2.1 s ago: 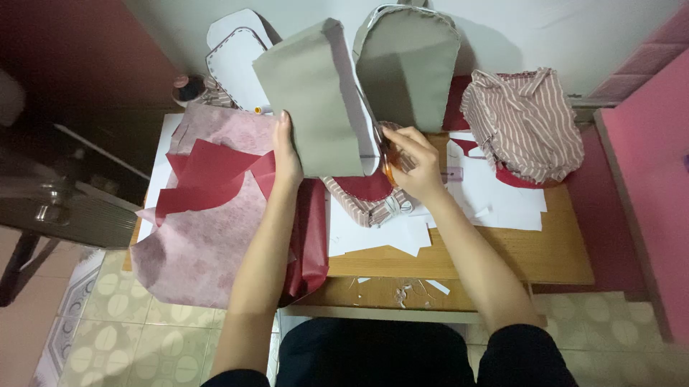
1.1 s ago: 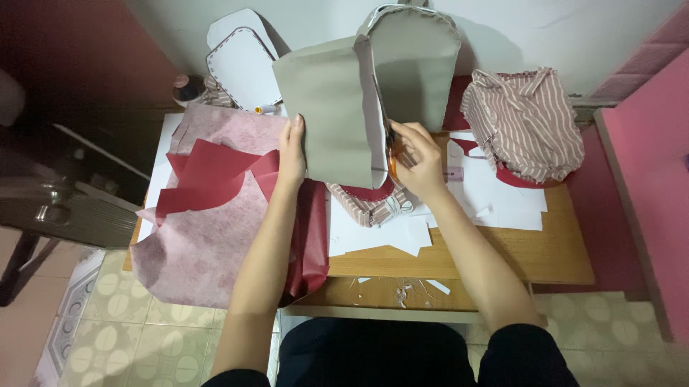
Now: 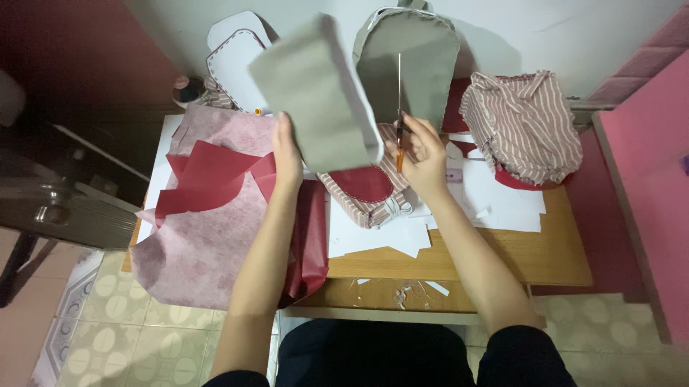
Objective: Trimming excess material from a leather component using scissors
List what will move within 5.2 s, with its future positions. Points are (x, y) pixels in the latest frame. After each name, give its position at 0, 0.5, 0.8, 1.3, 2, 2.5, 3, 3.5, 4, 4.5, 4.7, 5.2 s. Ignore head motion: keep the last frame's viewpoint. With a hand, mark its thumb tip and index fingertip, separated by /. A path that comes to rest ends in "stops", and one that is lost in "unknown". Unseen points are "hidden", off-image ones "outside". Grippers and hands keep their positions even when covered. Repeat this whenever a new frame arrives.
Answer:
grey-green leather pouch piece: (317, 97) (279, 84) (281, 84) (302, 93) (318, 100) (326, 105) (328, 106) (344, 120) (348, 122) (272, 83) (274, 83) (290, 87)
orange-handled scissors: (401, 125) (379, 136) (378, 137) (381, 137) (387, 138) (389, 139) (391, 137) (399, 128) (401, 127) (389, 135) (384, 137) (384, 138)
left hand: (285, 106)/(286, 98) (257, 107)/(260, 96) (257, 109)/(261, 96) (272, 111)/(278, 97) (286, 118)/(290, 106) (293, 116)/(301, 105) (296, 115)/(305, 107) (311, 121)/(316, 110) (316, 121)/(319, 110) (256, 108)/(267, 94) (258, 109)/(262, 92) (263, 115)/(274, 98)
right hand: (387, 144)/(402, 115) (368, 160)/(378, 127) (368, 159)/(375, 128) (382, 158)/(376, 127) (386, 153)/(383, 124) (389, 151)/(387, 124) (390, 153)/(388, 122) (392, 142)/(402, 115) (396, 139)/(407, 114) (380, 153)/(387, 123) (378, 158)/(379, 128) (373, 156)/(380, 128)

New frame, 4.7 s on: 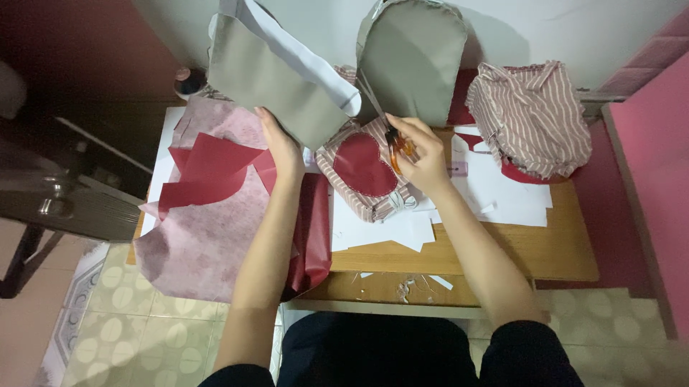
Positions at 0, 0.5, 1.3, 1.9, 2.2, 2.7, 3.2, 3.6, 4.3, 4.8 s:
grey-green leather pouch piece: (278, 73) (294, 77) (314, 86) (316, 86) (322, 92) (320, 91) (321, 90) (289, 67) (293, 71) (283, 79)
orange-handled scissors: (390, 129) (390, 130) (390, 131) (389, 130) (392, 130) (388, 128) (382, 121) (387, 111) (383, 122) (379, 131)
left hand: (261, 99)/(265, 83) (267, 106)/(277, 88) (282, 112)/(286, 97) (284, 110)/(294, 98) (290, 111)/(300, 100) (287, 108)/(298, 95) (293, 102)/(291, 90) (271, 108)/(293, 91) (279, 108)/(299, 85) (272, 110)/(295, 95)
right hand: (383, 150)/(385, 120) (379, 148)/(386, 120) (387, 146)/(388, 119) (390, 146)/(390, 119) (398, 149)/(392, 117) (392, 147)/(387, 118) (384, 150)/(386, 110) (392, 135)/(404, 108) (388, 141)/(394, 118) (384, 155)/(389, 124)

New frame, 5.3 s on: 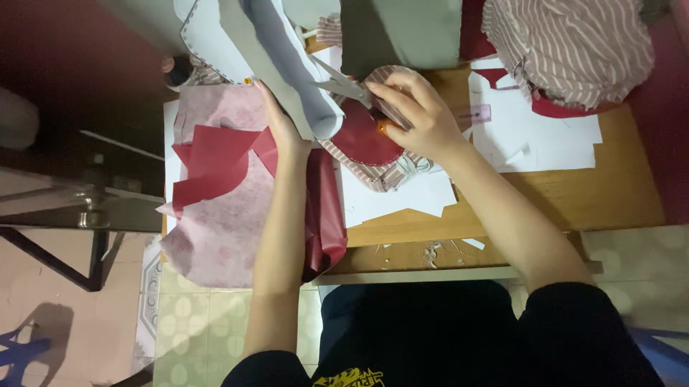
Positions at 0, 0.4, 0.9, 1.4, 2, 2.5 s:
grey-green leather pouch piece: (282, 62) (287, 63) (297, 65) (311, 70) (320, 66) (274, 64)
orange-handled scissors: (364, 99) (368, 99) (374, 96) (379, 90) (394, 82) (373, 99)
left hand: (257, 85)/(271, 67) (260, 82)/(278, 63) (266, 71)/(268, 65) (273, 82)/(270, 69) (283, 83)/(276, 71) (243, 82)/(246, 72)
right hand: (388, 112)/(374, 86) (392, 110)/(373, 87) (398, 113)/(378, 89) (405, 103)/(382, 77) (400, 96)/(392, 66) (370, 121)/(370, 92)

